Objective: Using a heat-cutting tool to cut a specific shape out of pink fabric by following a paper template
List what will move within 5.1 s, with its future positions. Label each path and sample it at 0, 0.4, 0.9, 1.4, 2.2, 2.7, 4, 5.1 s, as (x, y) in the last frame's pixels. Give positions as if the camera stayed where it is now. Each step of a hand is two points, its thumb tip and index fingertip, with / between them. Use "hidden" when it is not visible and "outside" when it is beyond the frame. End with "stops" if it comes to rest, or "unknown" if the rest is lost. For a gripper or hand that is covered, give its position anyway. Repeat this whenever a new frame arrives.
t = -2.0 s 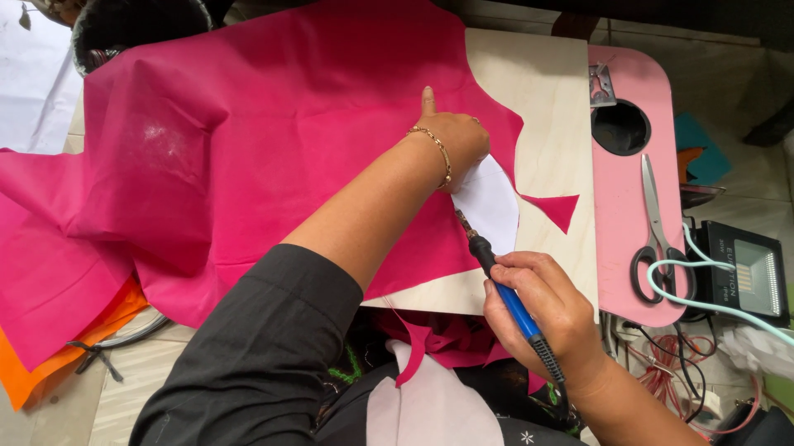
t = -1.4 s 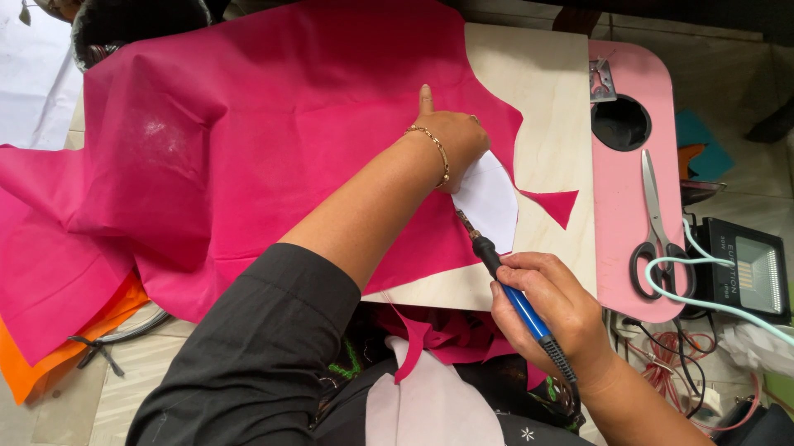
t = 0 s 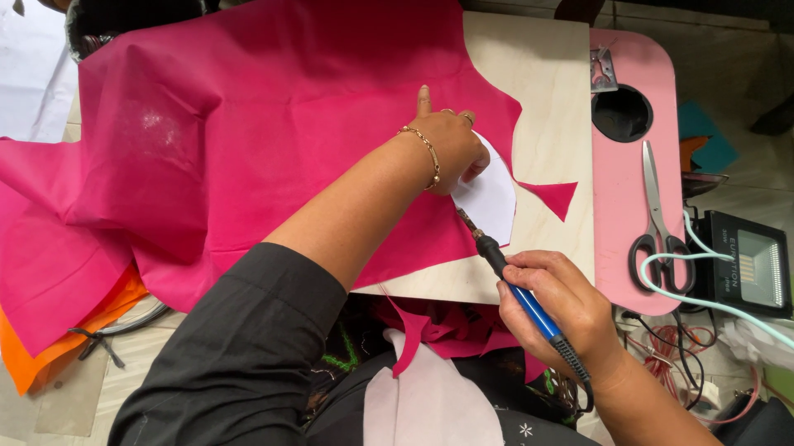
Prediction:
blue and black soldering iron: (514, 284) (515, 285) (518, 286) (522, 288) (534, 284) (534, 284) (540, 284) (550, 287)
left hand: (437, 172)/(464, 181) (444, 177)/(464, 185) (447, 180)/(463, 184) (450, 185)/(460, 186) (446, 188)/(465, 198) (446, 212)/(468, 200) (444, 212)/(468, 199) (469, 214)/(466, 199)
right hand: (502, 284)/(508, 276) (503, 287)/(511, 279) (506, 290)/(512, 280) (511, 293)/(517, 282) (522, 289)/(527, 279) (523, 288)/(528, 278) (533, 294)/(534, 282) (542, 297)/(546, 286)

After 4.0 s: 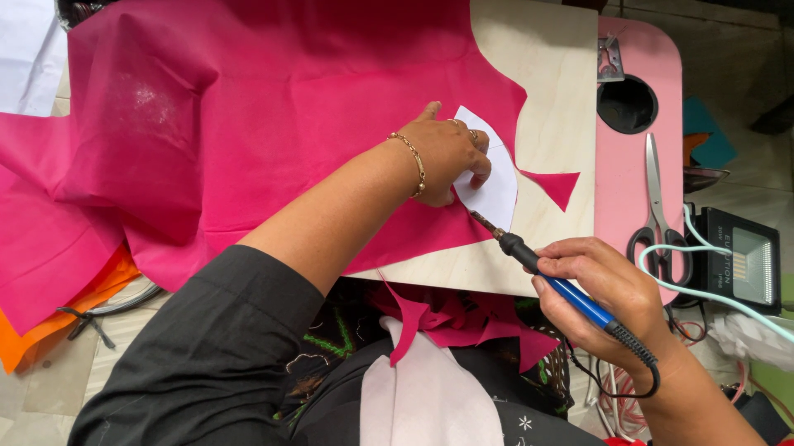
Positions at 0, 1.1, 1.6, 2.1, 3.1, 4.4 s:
blue and black soldering iron: (545, 273) (554, 276) (558, 279) (561, 283) (568, 289) (576, 295)
left hand: (447, 199)/(471, 186) (472, 202)/(470, 187) (469, 203)/(471, 188) (466, 200)/(471, 188) (476, 209)/(472, 190) (485, 216)/(487, 180)
right hand: (537, 282)/(539, 270) (546, 285)/(551, 275) (551, 288)/(553, 278) (554, 293)/(558, 281) (562, 297)/(564, 288) (570, 305)/(575, 295)

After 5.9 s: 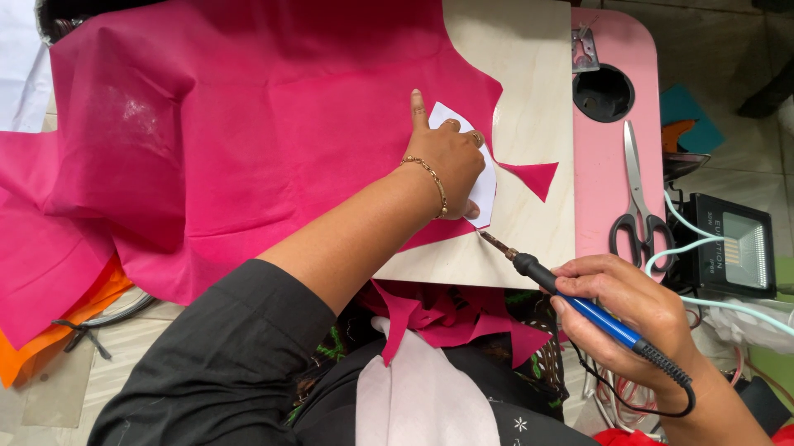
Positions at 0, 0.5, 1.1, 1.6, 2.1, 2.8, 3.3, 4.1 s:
blue and black soldering iron: (561, 290) (565, 293) (592, 275) (590, 264) (590, 263) (588, 263) (591, 261) (595, 262)
right hand: (557, 303)/(559, 290) (561, 306)/(563, 293) (586, 285)/(594, 280) (586, 269)/(591, 265) (584, 268)/(589, 264) (582, 267)/(586, 266) (584, 265)/(588, 264) (590, 264)/(597, 263)

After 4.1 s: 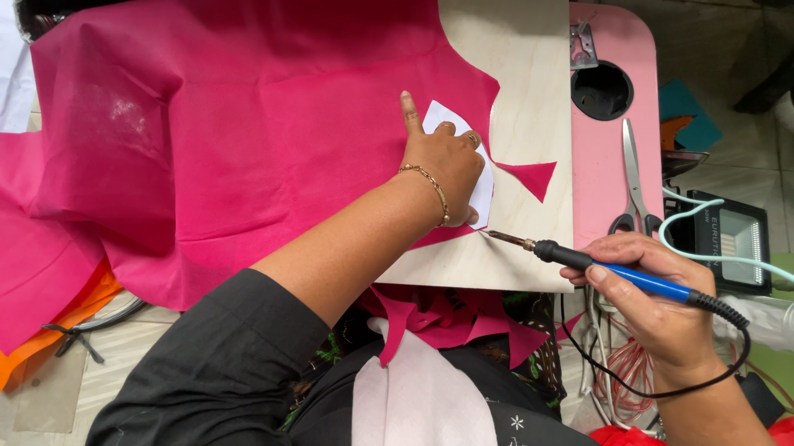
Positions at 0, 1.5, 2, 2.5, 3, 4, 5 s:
blue and black soldering iron: (595, 265) (600, 263) (605, 262) (629, 250) (601, 156) (518, 25) (454, 28)
left hand: (478, 220)/(466, 169) (479, 219)/(465, 168) (479, 219)/(467, 169) (477, 215)/(468, 175) (511, 230)/(474, 168) (524, 222)/(463, 181) (524, 232)/(465, 173)
right hand: (590, 268)/(597, 266) (594, 269)/(600, 265) (599, 267)/(603, 261) (624, 253)/(628, 246) (578, 156)/(605, 150) (509, 19)/(519, 21) (443, 38)/(452, 37)

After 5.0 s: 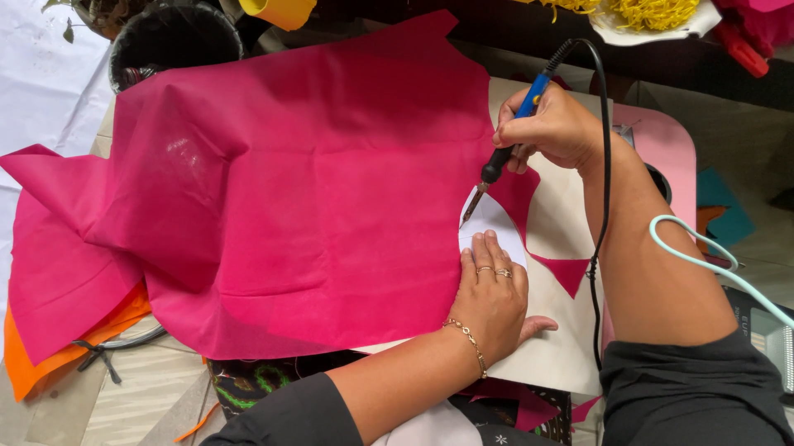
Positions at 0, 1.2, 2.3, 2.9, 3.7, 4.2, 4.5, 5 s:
blue and black soldering iron: (511, 134) (499, 134) (501, 124) (501, 124) (494, 134) (498, 124) (500, 121) (504, 117)
left hand: (556, 325)/(503, 257) (561, 321)/(503, 265) (561, 311)/(504, 262) (562, 306)/(505, 253) (562, 309)/(508, 253) (563, 307)/(506, 253) (565, 305)/(507, 250) (564, 300)/(506, 244)
right hand: (500, 141)/(508, 141) (486, 144)/(496, 142) (491, 132)/(496, 135) (491, 134)/(499, 135) (480, 150)/(481, 147) (485, 135)/(493, 137) (489, 130)/(494, 134) (493, 125)/(498, 127)

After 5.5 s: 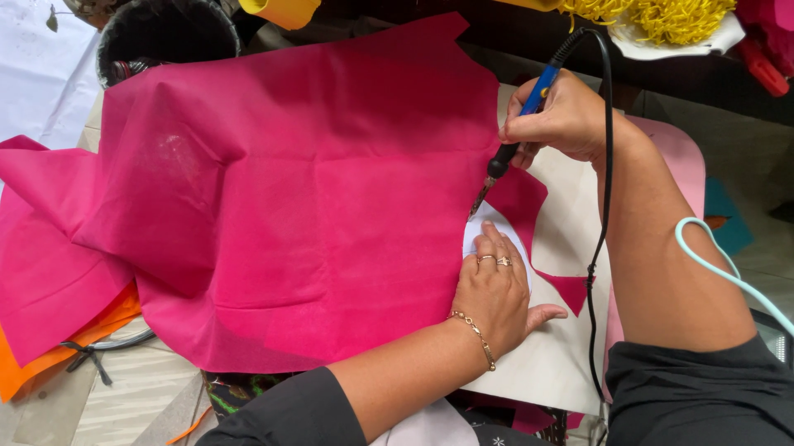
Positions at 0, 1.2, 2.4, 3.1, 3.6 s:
blue and black soldering iron: (517, 129) (527, 120) (536, 113) stops
left hand: (566, 312)/(503, 234) (565, 307)/(502, 233) (562, 297)/(498, 219) stops
right hand: (509, 136)/(512, 139) (513, 127)/(520, 129) (520, 120)/(529, 121) stops

